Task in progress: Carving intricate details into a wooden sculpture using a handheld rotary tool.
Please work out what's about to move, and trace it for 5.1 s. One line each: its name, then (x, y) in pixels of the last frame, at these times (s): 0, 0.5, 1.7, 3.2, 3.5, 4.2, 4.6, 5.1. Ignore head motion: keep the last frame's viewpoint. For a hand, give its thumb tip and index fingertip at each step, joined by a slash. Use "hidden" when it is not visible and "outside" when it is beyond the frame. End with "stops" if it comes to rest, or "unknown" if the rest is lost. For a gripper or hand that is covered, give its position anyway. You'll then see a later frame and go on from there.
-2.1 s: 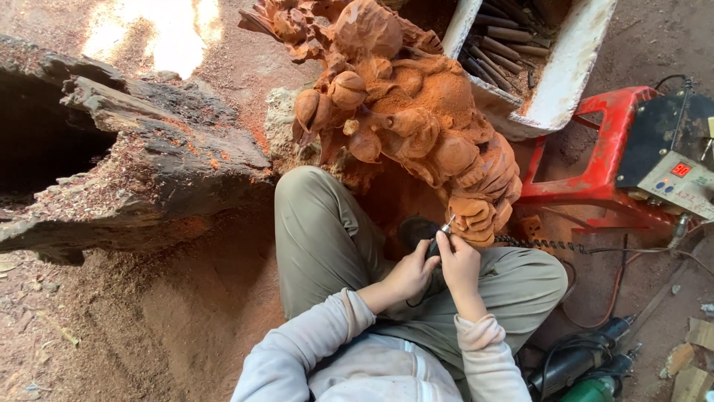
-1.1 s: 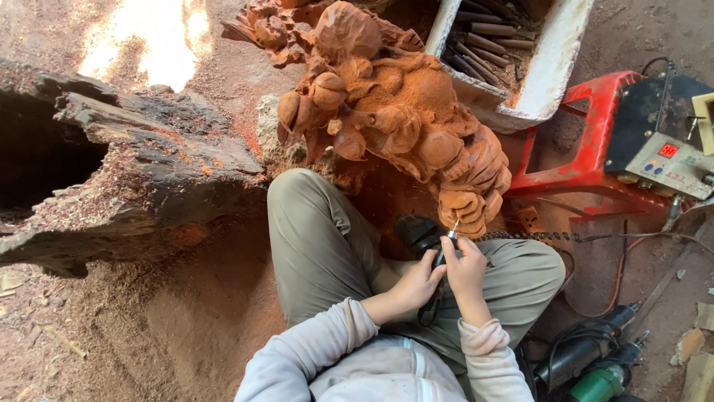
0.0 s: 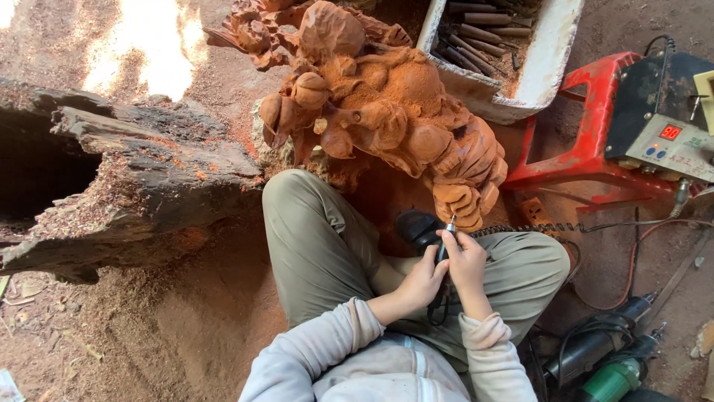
black handheld rotary tool: (442, 266) (450, 266) (446, 263) hidden (423, 239) (418, 234) stops

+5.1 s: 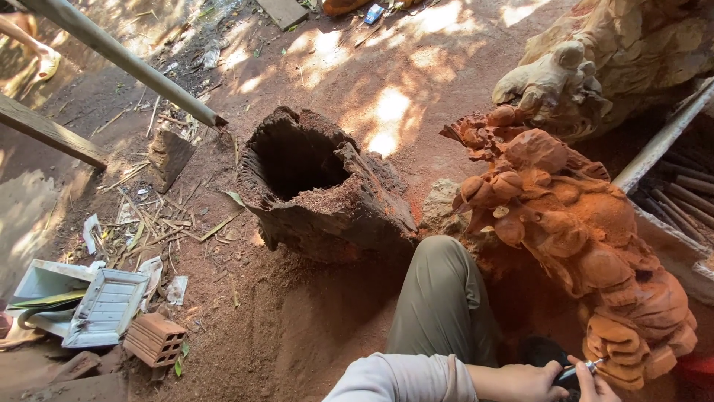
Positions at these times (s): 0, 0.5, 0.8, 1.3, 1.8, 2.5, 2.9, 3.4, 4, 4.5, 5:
black handheld rotary tool: (569, 377) (569, 377) (567, 376) (570, 383) outside outside outside outside outside outside (557, 401)
left hand: (562, 393)/(552, 383) (562, 396)/(553, 382) (565, 396)/(553, 382) (567, 401)/(552, 381) outside outside/(567, 399) outside/(569, 392) outside/(573, 398) outside outside outside/(559, 398)
right hand: (581, 367)/(571, 364) (578, 369)/(568, 368) (579, 368)/(568, 366) (584, 372)/(574, 365) (577, 386)/(579, 393) (578, 375)/(577, 395) (575, 372)/(579, 389) (578, 377)/(584, 400) (583, 383)/outside (580, 381)/outside (568, 375)/(574, 395)

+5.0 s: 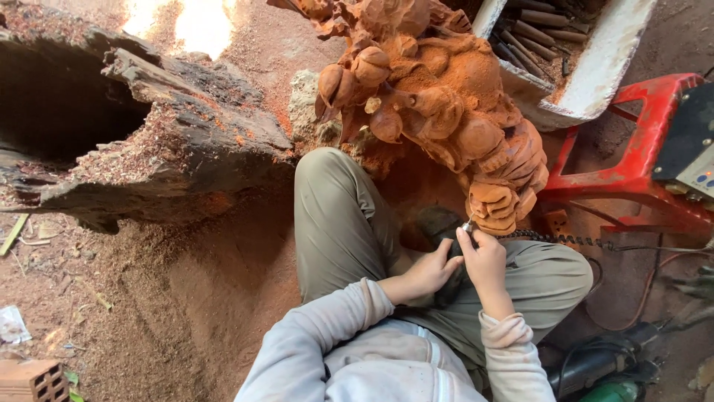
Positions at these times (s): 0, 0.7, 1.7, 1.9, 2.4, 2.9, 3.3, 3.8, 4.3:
black handheld rotary tool: (454, 257) (443, 234) (449, 218) (451, 218) (450, 220) (492, 282) (511, 272) (513, 269) (488, 275)
left hand: (461, 259)/(454, 252) (445, 243)/(437, 235) (449, 227)/(433, 218) (450, 227)/(432, 219) (451, 230)/(432, 223) (500, 272)/(495, 268) (509, 252)/(512, 257) (509, 250)/(511, 252) (494, 261)/(492, 261)
right hand: (458, 233)/(464, 245) (455, 212)/(447, 227) (472, 207)/(462, 221) (473, 208)/(462, 223) (471, 210)/(462, 222) (479, 242)/(488, 259) (480, 228)/(493, 247) (480, 224)/(494, 247) (473, 232)/(483, 252)

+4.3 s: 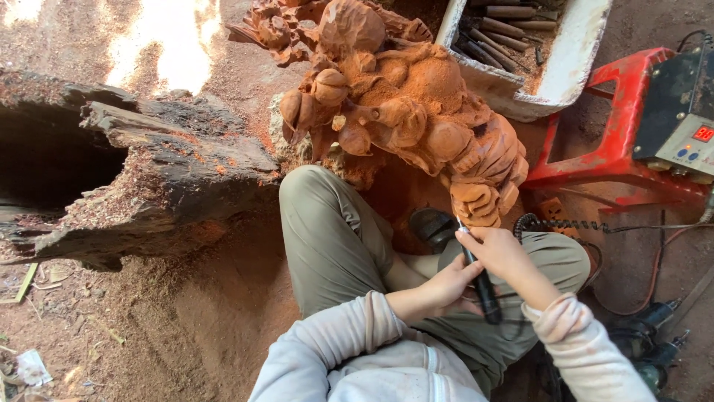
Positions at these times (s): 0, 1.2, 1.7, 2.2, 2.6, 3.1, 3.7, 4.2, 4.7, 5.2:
black handheld rotary tool: (479, 276) (462, 268) (464, 265) (461, 266) (452, 263) (453, 259) (448, 252) (448, 250) (445, 248) (445, 245)
left hand: (483, 260)/(482, 260) (469, 254)/(465, 257) (469, 255)/(463, 258) (467, 255)/(460, 258) (466, 257)/(454, 249) (463, 256)/(453, 254) (457, 251)/(446, 244) (455, 251)/(446, 248) (454, 249)/(443, 247) (453, 247)/(441, 243)
right hand: (457, 235)/(471, 253) (451, 229)/(465, 249) (453, 230)/(469, 250) (451, 227)/(466, 249) (453, 226)/(460, 245) (452, 226)/(459, 245) (451, 222)/(456, 242) (450, 219)/(454, 239) (447, 220)/(449, 234) (447, 217)/(449, 236)

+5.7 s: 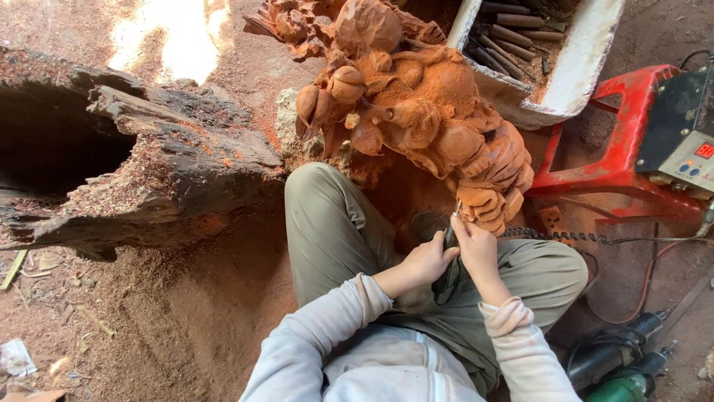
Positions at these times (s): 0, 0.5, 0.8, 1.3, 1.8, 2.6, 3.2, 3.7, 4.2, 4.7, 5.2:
left hand: (457, 250)/(443, 247) (455, 249)/(442, 244) (454, 247)/(441, 242) (452, 245)/(439, 240) (454, 254)/(443, 249) (451, 241)/(457, 248) (448, 235)/(449, 239) (446, 234)/(449, 244) (445, 232)/(447, 243) (447, 236)/(453, 249) (447, 238)/(454, 249)

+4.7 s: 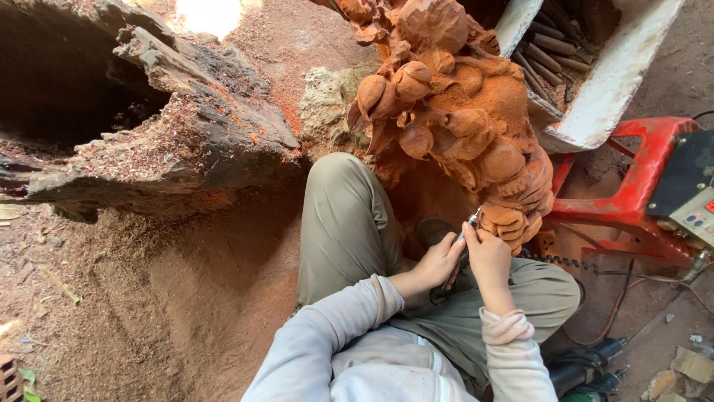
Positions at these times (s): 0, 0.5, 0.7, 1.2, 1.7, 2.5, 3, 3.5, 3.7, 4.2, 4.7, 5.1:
black handheld rotary tool: (457, 248) (458, 251) (458, 252) (455, 261) (465, 267) (446, 285) (447, 284) (467, 279) (466, 273) (460, 270) (487, 271) (499, 274)
left hand: (460, 241)/(462, 254) (458, 243)/(462, 255) (459, 243)/(462, 255) (457, 249)/(458, 259) (473, 258)/(470, 264) outside unknown
right hand: (462, 225)/(467, 244) (462, 229)/(467, 248) (463, 229)/(468, 246) (459, 234)/(464, 255) (468, 236)/(473, 259) (472, 266)/(456, 267) (469, 268)/(455, 268) (487, 267)/(473, 268) (493, 253)/(472, 257) (464, 241)/(459, 245) (484, 234)/(491, 247) (486, 234)/(496, 243)

